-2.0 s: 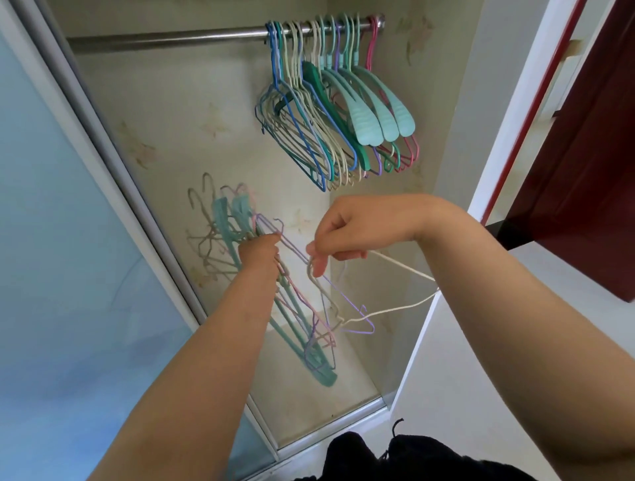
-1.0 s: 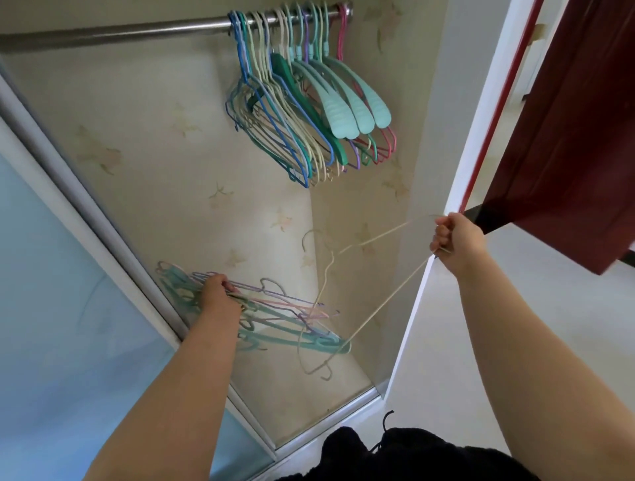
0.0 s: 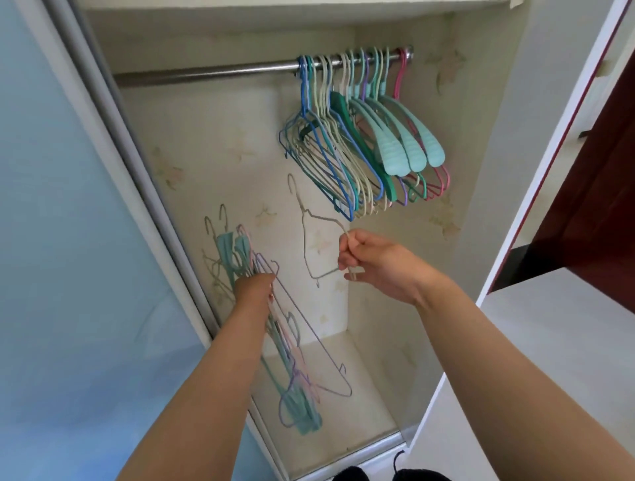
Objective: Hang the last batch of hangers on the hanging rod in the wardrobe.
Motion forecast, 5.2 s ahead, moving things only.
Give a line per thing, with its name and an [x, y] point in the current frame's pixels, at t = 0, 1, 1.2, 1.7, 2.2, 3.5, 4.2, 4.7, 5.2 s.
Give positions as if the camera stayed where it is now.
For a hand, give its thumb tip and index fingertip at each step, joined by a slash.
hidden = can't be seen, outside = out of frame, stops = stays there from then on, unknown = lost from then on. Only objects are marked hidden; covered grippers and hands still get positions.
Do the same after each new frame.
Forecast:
bunch of assorted hangers: [270, 322] [268, 302] [274, 318] [284, 332] [306, 339] [295, 368] [293, 388] [276, 380] [277, 382]
cream wire hanger: [325, 243] [303, 163] [266, 176] stops
pale blue wire hanger: hidden [285, 295] [288, 290] [286, 308] [332, 314] [341, 310] [353, 341] [391, 335] [363, 349]
purple wire hanger: [308, 347] [319, 321] [328, 332] [328, 333] [347, 400] [297, 432] [305, 451] [295, 425] [287, 433]
pink wire hanger: [288, 342] [287, 310] [291, 327] [302, 334] [293, 355] [283, 382] [280, 383] [267, 375] [271, 377]
left hand: [272, 277]/[264, 281] [272, 245]/[265, 250] [278, 253]/[270, 259] [276, 268]/[277, 272] [316, 291]/[319, 297] [326, 312]/[320, 324] [306, 300]/[317, 311] [292, 292]/[289, 304] [307, 320]/[295, 329]
right hand: [343, 242]/[343, 250] [330, 206]/[321, 207] [325, 240]/[344, 218] [324, 337]/[332, 288] [325, 251]/[331, 244] [301, 248]/[318, 237] [306, 248]/[319, 237] [340, 279]/[360, 278] [356, 291]/[371, 308]

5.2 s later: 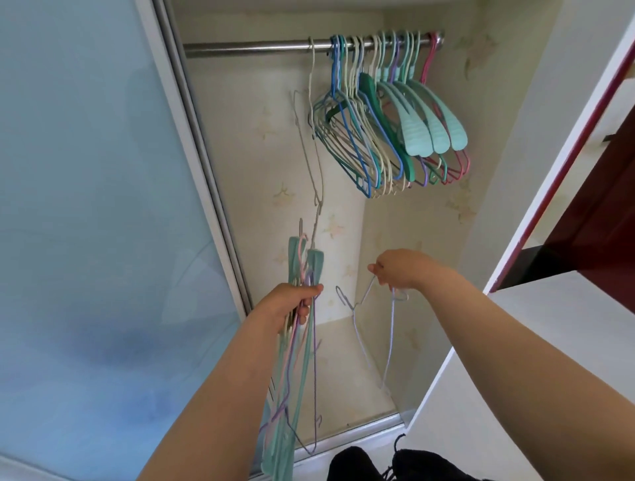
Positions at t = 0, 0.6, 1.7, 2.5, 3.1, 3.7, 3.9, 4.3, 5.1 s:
bunch of assorted hangers: [295, 342] [305, 330] [291, 288] [286, 305] [293, 279] [301, 270] [311, 264] [303, 260] [293, 297]
cream wire hanger: [311, 149] [311, 149] [311, 149] [311, 149] [311, 149] [342, 130] [339, 146] stops
pale blue wire hanger: [377, 317] [368, 270] [372, 188] [336, 180] [295, 125] [337, 128] [334, 135] stops
purple wire hanger: [303, 387] [326, 349] [314, 307] [311, 319] [320, 292] [328, 283] [327, 257] [329, 261] [354, 278]
teal plastic hanger: [308, 347] [315, 339] [304, 302] [308, 328] [313, 296] [320, 287] [334, 275] [324, 270] [306, 302]
pink wire hanger: [290, 337] [296, 321] [288, 288] [291, 300] [298, 274] [303, 270] [311, 257] [305, 253] [297, 297]
left hand: [325, 289]/[314, 296] [315, 264]/[309, 277] [299, 230]/[291, 237] [275, 246]/[275, 247] [279, 211]/[280, 213] [295, 191]/[296, 205] [275, 175]/[289, 200] [262, 184]/[271, 200] [270, 237]/[270, 240]
right hand: [373, 265]/[386, 282] [387, 218]/[394, 226] [418, 117]/[427, 142] [385, 99]/[393, 124] [332, 158]/[332, 146] [356, 169]/[375, 145] [334, 235]/[340, 217] [359, 281]/[358, 280] [395, 270]/[407, 289]

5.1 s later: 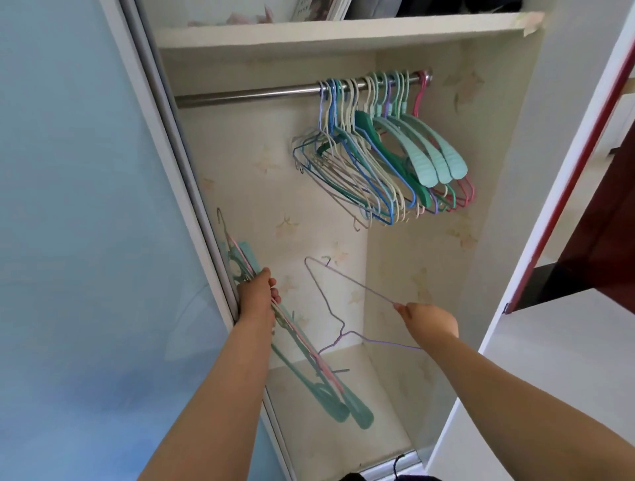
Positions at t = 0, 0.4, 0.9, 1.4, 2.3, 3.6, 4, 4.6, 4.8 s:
bunch of assorted hangers: [294, 332] [302, 331] [306, 330] [292, 360] [302, 373] [291, 362] [290, 342] [298, 306] [306, 310]
purple wire hanger: [357, 309] [366, 299] [360, 296] [363, 322] [354, 313] [359, 344] [316, 239] [323, 166] [330, 166]
teal plastic hanger: [308, 337] [319, 334] [326, 335] [306, 380] [310, 394] [305, 372] [304, 355] [317, 308] [325, 312]
pink wire hanger: [298, 332] [299, 329] [311, 335] [296, 365] [296, 389] [305, 367] [309, 350] [300, 311] [304, 315]
left hand: [269, 271]/[269, 275] [270, 266]/[267, 274] [296, 268]/[294, 278] [307, 303]/[302, 306] [319, 335]/[318, 345] [285, 295]/[289, 308] [284, 280]/[286, 295] [280, 250]/[285, 254] [285, 251]/[289, 255]
right hand: [398, 301]/[412, 320] [409, 315]/[418, 330] [388, 319]/[387, 333] [379, 339]/[390, 320] [359, 298]/[351, 270] [393, 321]/[404, 333] [337, 253]/[335, 264] [333, 180]/[325, 185] [342, 190]/[363, 185]

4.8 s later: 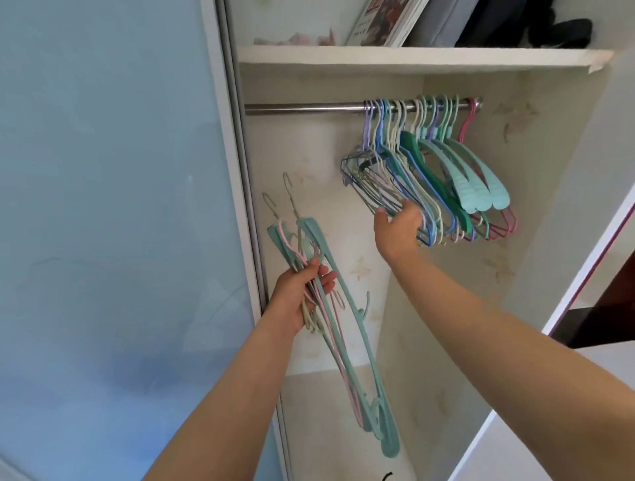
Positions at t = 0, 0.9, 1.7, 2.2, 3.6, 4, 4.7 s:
bunch of assorted hangers: [332, 322] [321, 309] [298, 318] [318, 302] [316, 343] [304, 338] [324, 311]
teal plastic hanger: [352, 327] [378, 317] [330, 259] [343, 165] [376, 173] stops
pink wire hanger: [330, 327] [329, 313] [321, 330] [341, 317] [368, 293] [369, 268] [355, 189]
left hand: [318, 261]/[322, 266] [320, 268]/[326, 270] [301, 251]/[307, 265] [340, 248]/[328, 253] [321, 269]/[319, 277] [301, 275]/[299, 285] [340, 244]/[332, 251]
right hand: [381, 208]/[401, 205] [432, 360]/[424, 380] [365, 258]/[360, 247] [349, 163]/[355, 160] [425, 310]/[409, 300] [427, 265]/[403, 255] [373, 184]/[360, 176]

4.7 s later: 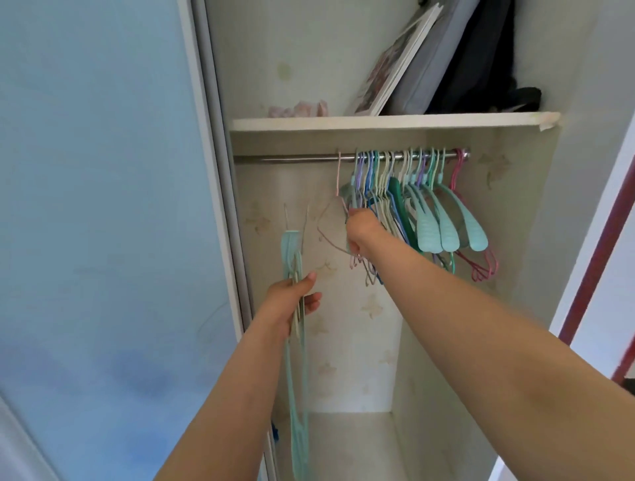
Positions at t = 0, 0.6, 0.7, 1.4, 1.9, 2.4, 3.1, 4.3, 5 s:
bunch of assorted hangers: [297, 332] [318, 349] [324, 349] [337, 357] [324, 377] [319, 418] [321, 413] [311, 424] [303, 420]
pink wire hanger: [339, 226] [349, 238] stops
cream wire hanger: hidden [328, 293] [338, 295] [352, 293] [342, 321] [336, 317] [340, 322] [350, 332] [333, 344]
left hand: [315, 273]/[310, 279] [307, 280]/[322, 284] [311, 280]/[326, 284] [329, 301]/[338, 307] [325, 342]/[325, 340] [320, 384]/[315, 382] [321, 378]/[321, 373] [327, 384]/[330, 395] [317, 376]/[326, 380]
right hand: [351, 222]/[345, 215] [316, 333]/[327, 338] [323, 381]/[325, 369] [355, 316]/[346, 351] [340, 366]/[337, 354] [346, 364]/[344, 343] [360, 347]/[354, 343] [359, 370]/[356, 367] [338, 384]/[335, 378]

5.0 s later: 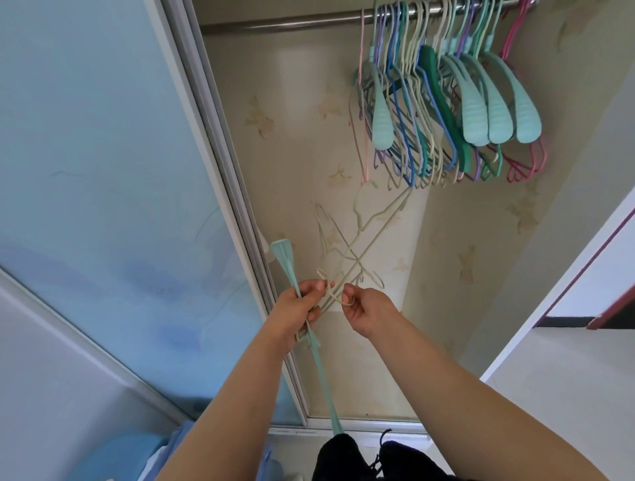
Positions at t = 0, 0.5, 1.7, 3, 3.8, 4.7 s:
bunch of assorted hangers: [310, 322] [306, 320] [282, 334] [290, 336] [321, 265] [315, 212]
cream wire hanger: [342, 253] [342, 231] [345, 270] [413, 280] [347, 194] [374, 114]
left hand: [323, 284]/[333, 287] [330, 294]/[334, 296] [292, 316]/[300, 314] [297, 311]/[305, 317] [307, 231]/[313, 232] [299, 165]/[307, 155]
right hand: [347, 290]/[343, 285] [353, 292]/[345, 279] [376, 304]/[366, 287] [418, 301]/[417, 287] [355, 212]/[351, 194] [379, 106]/[374, 98]

